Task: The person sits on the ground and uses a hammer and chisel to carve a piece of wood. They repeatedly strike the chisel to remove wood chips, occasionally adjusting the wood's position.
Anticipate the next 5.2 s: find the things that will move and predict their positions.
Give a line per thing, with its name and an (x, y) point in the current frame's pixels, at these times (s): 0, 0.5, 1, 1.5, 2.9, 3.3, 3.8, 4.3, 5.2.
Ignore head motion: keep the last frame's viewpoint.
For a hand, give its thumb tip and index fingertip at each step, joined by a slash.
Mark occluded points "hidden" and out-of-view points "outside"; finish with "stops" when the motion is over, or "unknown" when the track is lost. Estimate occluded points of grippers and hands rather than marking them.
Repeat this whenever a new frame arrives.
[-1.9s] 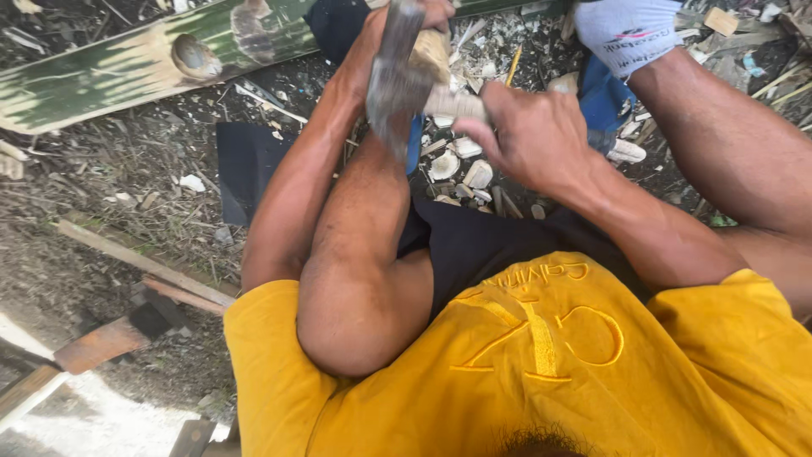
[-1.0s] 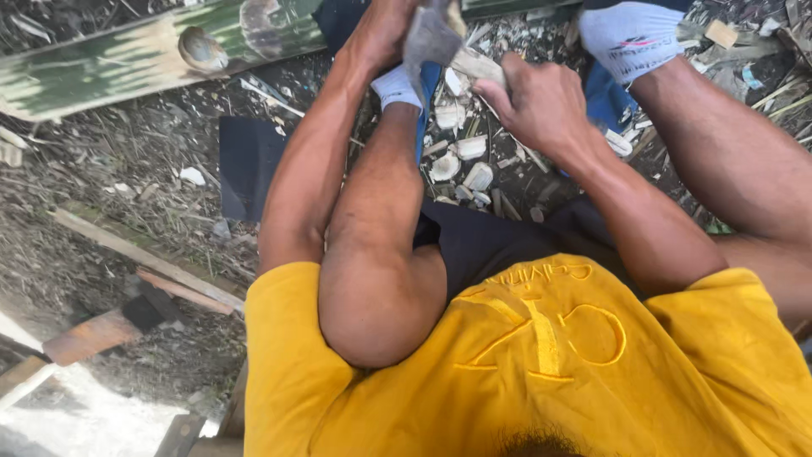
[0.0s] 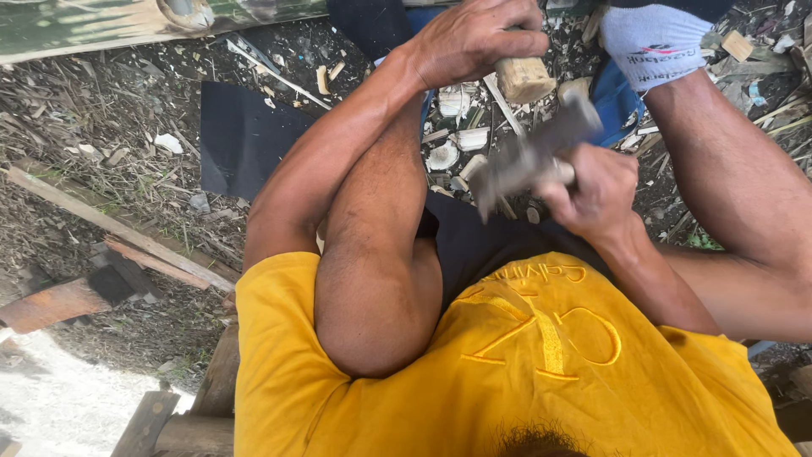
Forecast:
claw hammer: (548, 163) (570, 189) (526, 88) (541, 90) (542, 141) (525, 148) (487, 164) (477, 134) (470, 103)
wooden-handled chisel: (523, 71) (510, 55) (487, 32) (475, 22) (441, 88) (426, 79) (428, 88) (416, 82) (451, 59)
left hand: (511, 53)/(537, 49) (500, 52)/(526, 31) (497, 54)/(515, 21) (498, 43)/(499, 6) (450, 73)/(469, 68) (440, 68)/(457, 62) (440, 70)/(453, 67) (437, 62)/(456, 59) (449, 55)/(465, 40)
right hand: (533, 169)/(563, 166) (545, 140)/(557, 148) (535, 116)/(561, 130) (545, 115)/(564, 121) (541, 158)/(562, 162) (524, 166)/(559, 165) (495, 181)/(538, 164) (486, 155)/(533, 146) (470, 145)/(524, 133)

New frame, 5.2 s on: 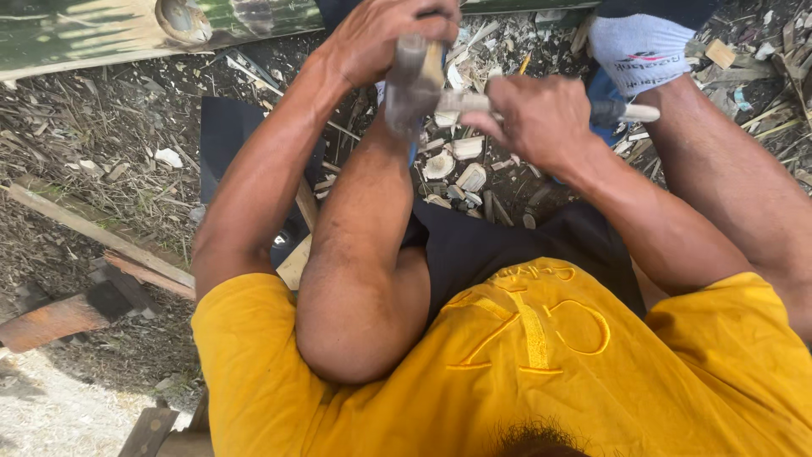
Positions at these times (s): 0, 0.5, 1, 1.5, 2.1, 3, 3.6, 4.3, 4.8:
claw hammer: (454, 102) (470, 71) (505, 27) outside (562, 41) (535, 154) (493, 199) (484, 165) (502, 201)
wooden-handled chisel: (434, 57) (472, 4) hidden hidden (471, 34) (455, 85) (460, 75) (452, 80) (450, 55)
left hand: (432, 53)/(447, 38) outside (468, 2)/outside outside (489, 31)/(502, 7) (454, 65)/(474, 66) (453, 58)/(482, 50) (451, 65)/(478, 61) (461, 33)/(473, 35)
right hand: (456, 143)/(510, 130) (473, 96)/(522, 92) (521, 57)/(546, 70) (605, 18)/(612, 25) (559, 68)/(560, 79) (526, 169)/(560, 173) (482, 212)/(527, 191) (484, 185)/(531, 173) (481, 180)/(521, 157)

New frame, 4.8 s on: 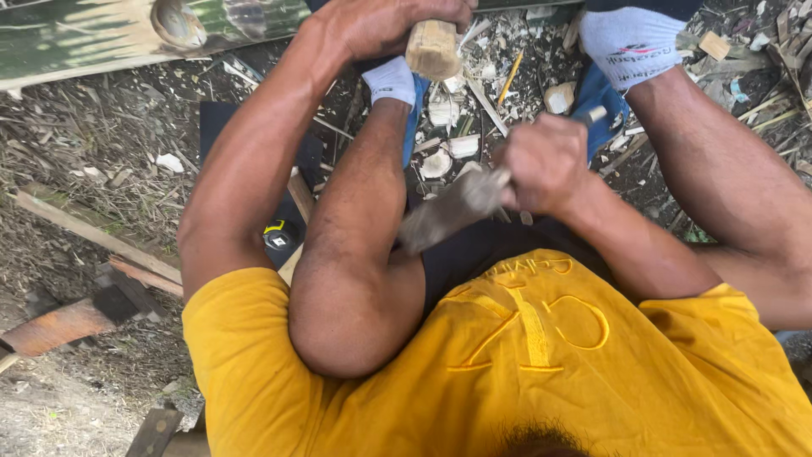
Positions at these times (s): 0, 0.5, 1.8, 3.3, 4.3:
claw hammer: (488, 190) (471, 22) (537, 138) (494, 18) (518, 108)
wooden-handled chisel: (434, 46) hidden (486, 77) (448, 12) (438, 78)
left hand: (444, 24)/(457, 26) (416, 25)/(427, 16) (480, 57)/(493, 56) (438, 4)/outside (441, 55)/(455, 51)
right hand: (466, 169)/(507, 146) (477, 52)/(513, 55) (529, 154)/(561, 162) (489, 41)/(521, 50) (515, 128)/(534, 140)

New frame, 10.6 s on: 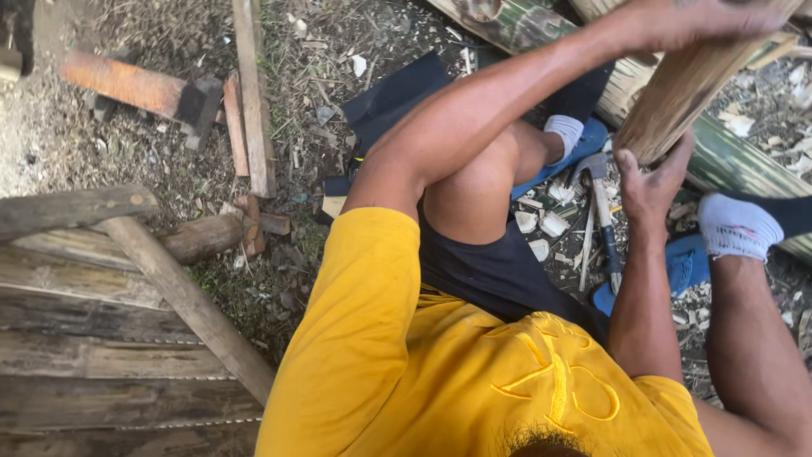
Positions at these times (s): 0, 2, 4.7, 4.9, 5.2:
claw hammer: (603, 209) (754, 221) hidden (778, 185) hidden
short tan bamboo pole: (685, 84) hidden hidden hidden (705, 152)
right hand: (616, 151)/(675, 125) (723, 216)/(721, 224) unknown

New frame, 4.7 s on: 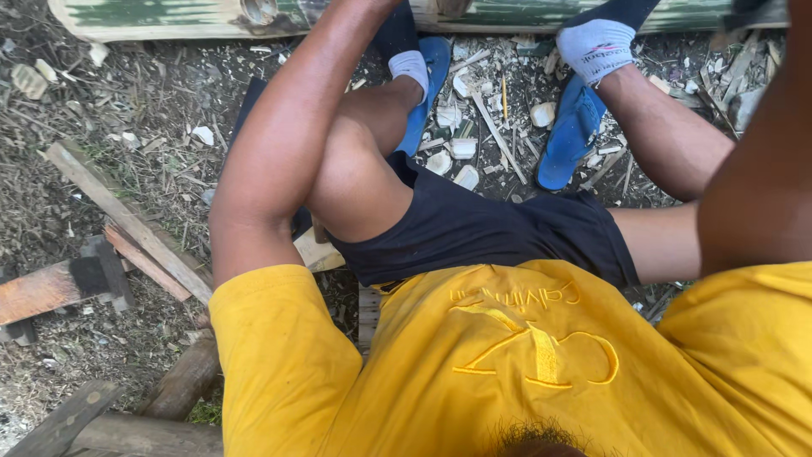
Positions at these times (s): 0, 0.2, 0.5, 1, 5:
claw hammer: hidden (602, 17) hidden hidden (475, 124)
short tan bamboo pole: hidden hidden (485, 61) (463, 96) hidden

